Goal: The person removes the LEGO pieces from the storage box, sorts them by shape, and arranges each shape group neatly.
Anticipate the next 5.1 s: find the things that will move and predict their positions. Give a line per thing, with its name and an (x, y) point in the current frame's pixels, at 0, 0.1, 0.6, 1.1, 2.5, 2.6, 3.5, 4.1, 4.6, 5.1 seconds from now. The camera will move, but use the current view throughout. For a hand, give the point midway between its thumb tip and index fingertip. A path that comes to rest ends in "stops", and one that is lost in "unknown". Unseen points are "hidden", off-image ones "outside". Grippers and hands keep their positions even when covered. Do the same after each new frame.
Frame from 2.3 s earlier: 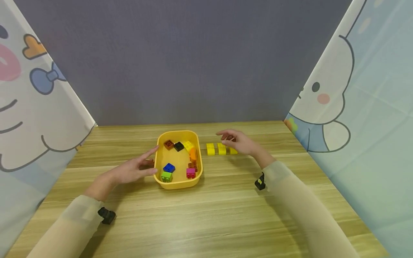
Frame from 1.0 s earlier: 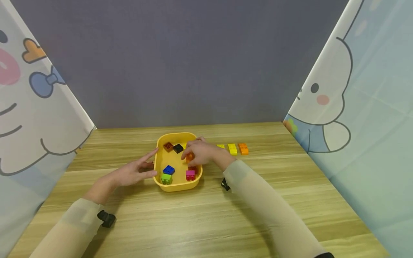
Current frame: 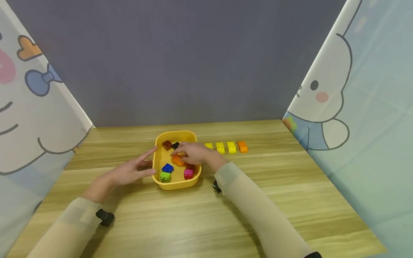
orange LEGO brick: (178, 161) (178, 161) (177, 161) (175, 158) (210, 136) (217, 136) (248, 133) (256, 144) stops
right hand: (173, 160) (172, 160) (172, 161) (171, 160) (209, 137) (217, 136) (250, 133) (257, 143) stops

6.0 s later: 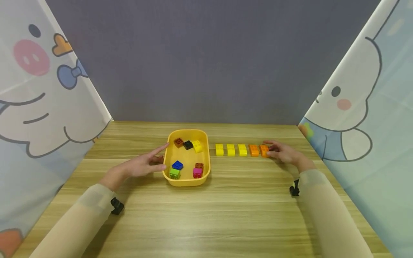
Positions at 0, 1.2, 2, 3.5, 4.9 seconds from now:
yellow LEGO brick: (197, 146) (197, 146) (191, 150) (188, 144) (208, 138)
right hand: (268, 149) (192, 145) (187, 153) (184, 145) (205, 138)

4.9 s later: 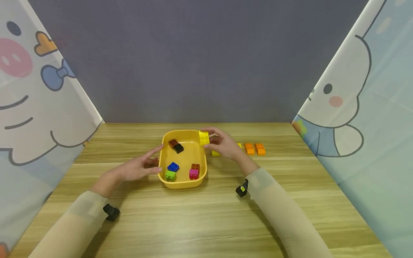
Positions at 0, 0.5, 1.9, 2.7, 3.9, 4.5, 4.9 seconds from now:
yellow LEGO brick: (204, 138) (233, 139) (272, 148) stops
right hand: (201, 139) (233, 140) (275, 147) (275, 149) (211, 148) (171, 169) (168, 178)

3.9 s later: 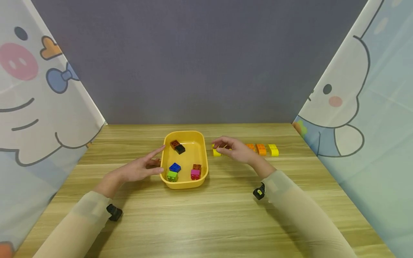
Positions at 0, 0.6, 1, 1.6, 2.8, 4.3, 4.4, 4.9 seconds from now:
lime green LEGO brick: (172, 176) (172, 176) (172, 176) (177, 173) (176, 163) (218, 163) stops
right hand: (212, 148) (173, 169) (169, 178) (174, 177) (172, 168) (219, 165) stops

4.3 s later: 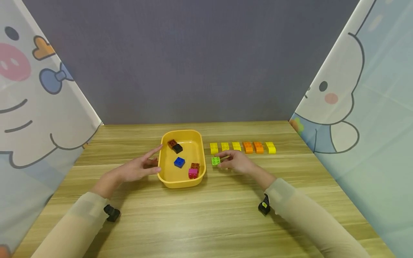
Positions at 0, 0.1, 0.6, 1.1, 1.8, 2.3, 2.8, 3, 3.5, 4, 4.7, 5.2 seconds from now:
blue LEGO brick: (179, 163) (179, 163) (179, 163) (179, 163) (179, 163) (179, 163) (179, 163) (177, 164) (178, 165) (177, 160) (179, 150) (204, 148)
right hand: (216, 163) (216, 164) (216, 164) (216, 164) (204, 155) (182, 150) (177, 161) (177, 163) (175, 166) (175, 162) (177, 151) (204, 150)

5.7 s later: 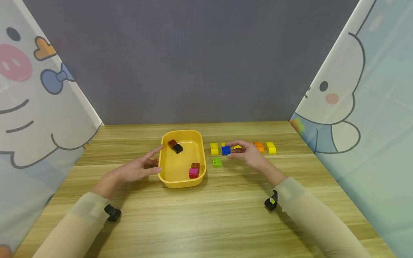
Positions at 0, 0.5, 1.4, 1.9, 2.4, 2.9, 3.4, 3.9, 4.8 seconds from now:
blue LEGO brick: (226, 150) (229, 156) (228, 161) stops
right hand: (227, 152) (230, 158) (230, 162) (229, 162) (233, 160) (217, 149) (179, 144) (173, 146) (174, 159)

